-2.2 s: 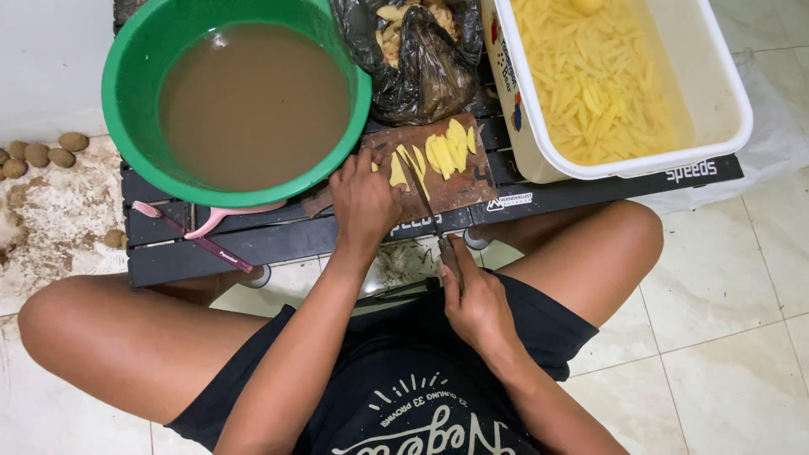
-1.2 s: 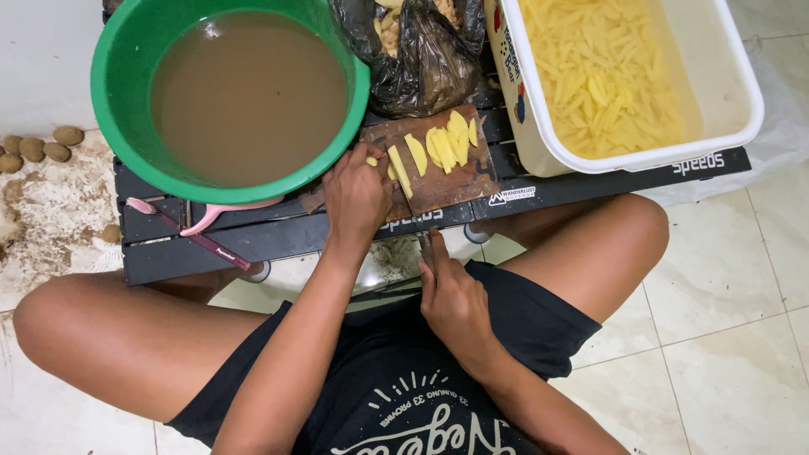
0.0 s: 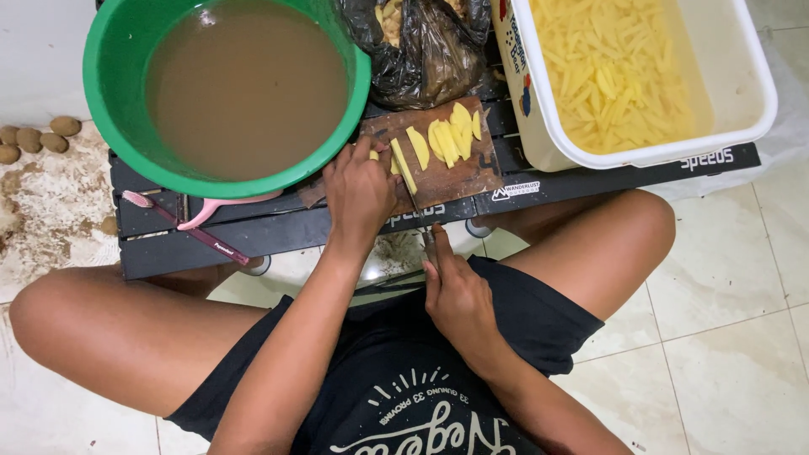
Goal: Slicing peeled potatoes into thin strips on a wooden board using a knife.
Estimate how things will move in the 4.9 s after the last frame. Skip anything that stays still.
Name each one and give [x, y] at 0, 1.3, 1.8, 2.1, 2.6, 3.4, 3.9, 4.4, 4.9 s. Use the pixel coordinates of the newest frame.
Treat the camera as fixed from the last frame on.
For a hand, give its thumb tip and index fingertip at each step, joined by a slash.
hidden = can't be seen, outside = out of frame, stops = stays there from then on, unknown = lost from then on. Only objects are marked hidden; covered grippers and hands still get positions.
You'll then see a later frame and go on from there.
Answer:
kitchen knife: [420, 219] [424, 222] [444, 244] [434, 233] [418, 219] [427, 235] [440, 231] [431, 219] [459, 206]
left hand: [398, 181]/[391, 152] [400, 178]/[391, 152] [388, 179]/[383, 164] [395, 182]/[390, 163] [394, 177]/[391, 161] [396, 176]/[393, 159] [388, 179]/[379, 157] [400, 190]/[405, 175] [443, 183]/[431, 164]
right hand: [426, 263]/[434, 226] [429, 271]/[440, 237] [464, 310]/[471, 274] [439, 278]/[448, 245] [423, 263]/[431, 230] [437, 286]/[446, 250] [459, 300]/[464, 260] [444, 267]/[450, 235] [473, 252]/[472, 217]

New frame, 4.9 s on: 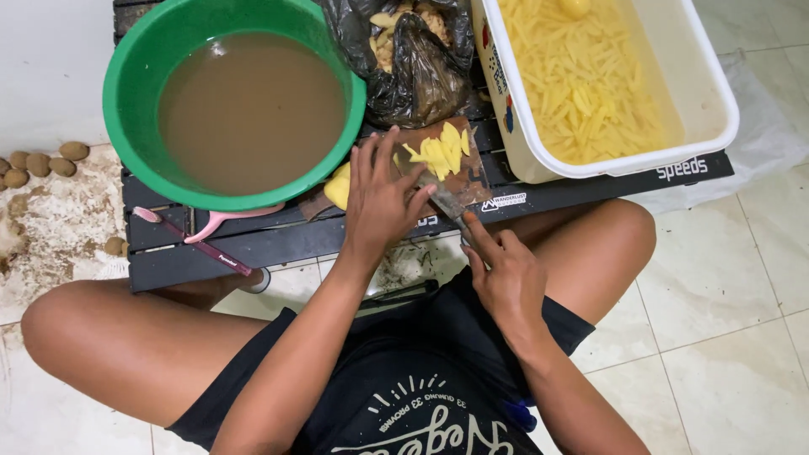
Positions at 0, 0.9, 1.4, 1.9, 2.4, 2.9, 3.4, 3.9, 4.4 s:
kitchen knife: [450, 206] [425, 218] [425, 215] [456, 202] [456, 201] [463, 209] [439, 210] [437, 211] [418, 215]
rounded peeled potato chunk: [339, 187] [356, 177] [370, 162] [384, 165] [341, 191] [341, 191] [386, 166] stops
left hand: [435, 185]/[424, 169] [373, 196]/[350, 161] [382, 179]/[384, 143] [401, 183]/[400, 156] [403, 176]/[408, 143] [433, 169]/[432, 148] [400, 186]/[373, 154] [396, 186]/[384, 150] [397, 185]/[388, 154]
right hand: [464, 250]/[463, 215] [436, 260]/[442, 229] [438, 260]/[446, 230] [475, 241]/[475, 216] [463, 246]/[476, 219] [473, 253]/[477, 221] [453, 259]/[464, 231] [446, 260]/[457, 230] [426, 258]/[433, 220]

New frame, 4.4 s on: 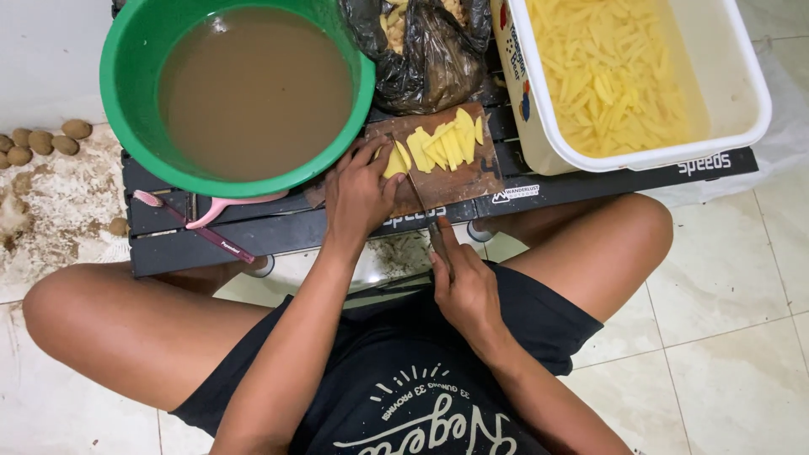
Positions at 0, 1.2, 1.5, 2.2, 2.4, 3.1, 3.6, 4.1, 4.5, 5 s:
kitchen knife: [423, 211] [419, 207] [432, 212] [416, 212] [416, 215] [414, 212] [414, 210] [434, 231] [452, 219] [417, 212]
right hand: [432, 255]/[440, 217] [430, 258]/[438, 221] [437, 262]/[446, 224] [426, 262]/[434, 225] [425, 263]/[433, 227] [423, 261]/[432, 224] [422, 261]/[431, 223] [453, 293]/[459, 252] [466, 275]/[471, 238] [425, 260]/[431, 219]

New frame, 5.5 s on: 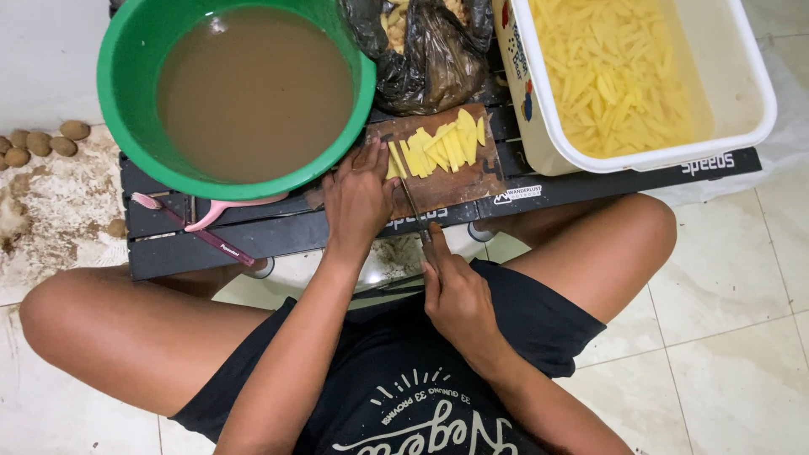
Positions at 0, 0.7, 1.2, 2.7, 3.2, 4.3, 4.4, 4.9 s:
right hand: [423, 263]/[429, 222] [419, 266]/[429, 225] [416, 255]/[427, 217] [429, 261]/[437, 223] [420, 265]/[427, 225] [419, 258]/[427, 221] [418, 255]/[425, 219] [444, 252]/[444, 230]

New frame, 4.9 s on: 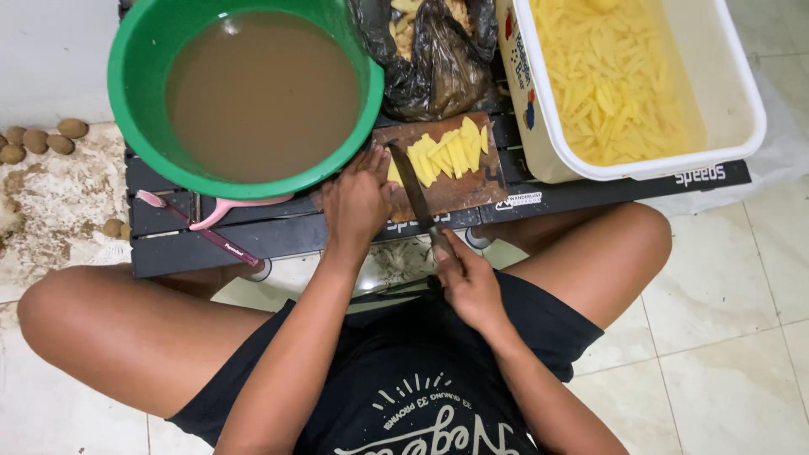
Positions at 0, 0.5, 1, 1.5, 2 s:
kitchen knife: [422, 212] [447, 210] [417, 219] [412, 225] [414, 226]
right hand: [443, 255]/[442, 233] [468, 250]/[466, 226] [429, 267]/[434, 232] [422, 271]/[429, 233] [427, 273]/[433, 237]

